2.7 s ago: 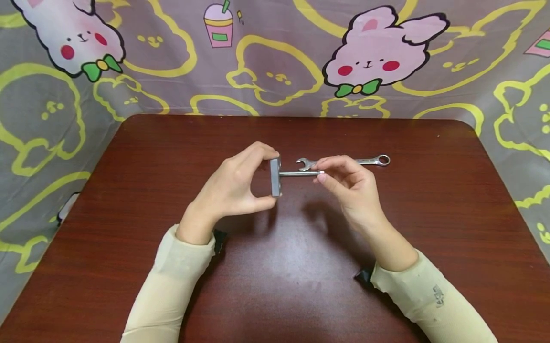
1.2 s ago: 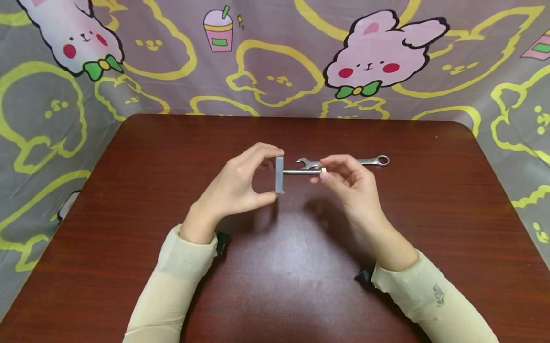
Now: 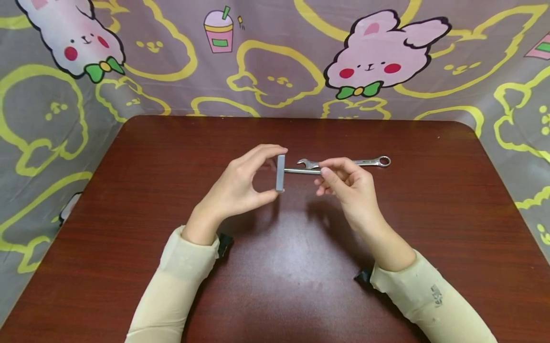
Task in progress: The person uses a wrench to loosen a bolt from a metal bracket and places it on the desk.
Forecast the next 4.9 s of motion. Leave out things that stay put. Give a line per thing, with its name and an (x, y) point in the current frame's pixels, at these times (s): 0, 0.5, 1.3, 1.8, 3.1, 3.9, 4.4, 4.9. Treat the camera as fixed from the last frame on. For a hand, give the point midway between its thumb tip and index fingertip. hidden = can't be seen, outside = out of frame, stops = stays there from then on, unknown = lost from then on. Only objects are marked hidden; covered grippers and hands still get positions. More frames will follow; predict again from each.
gray square metal bracket with holes: (280, 172) (280, 173) (278, 175) (277, 177) (272, 177) (277, 182) stops
left hand: (282, 171) (281, 172) (280, 175) (279, 175) (275, 178) (278, 182) stops
right hand: (320, 168) (320, 170) (317, 174) (320, 168) (315, 177) (319, 173) (317, 175) (317, 180)

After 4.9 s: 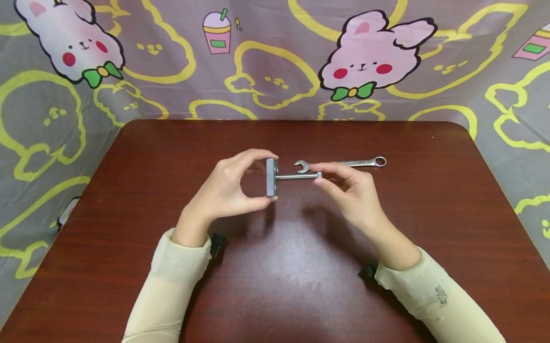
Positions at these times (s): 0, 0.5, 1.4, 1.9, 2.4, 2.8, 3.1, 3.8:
gray square metal bracket with holes: (272, 177) (266, 175) (250, 186) (249, 178) (251, 174) (247, 174) (244, 175) (239, 178)
long silver hex bolt: (299, 176) (298, 181) (285, 179) (278, 178) (280, 177) (275, 178) stops
left hand: (274, 179) (266, 176) (248, 186) (246, 178) (249, 174) (242, 173) (236, 174) (232, 180)
right hand: (314, 175) (314, 179) (294, 172) (285, 169) (286, 168) (282, 173) (281, 177) (282, 182)

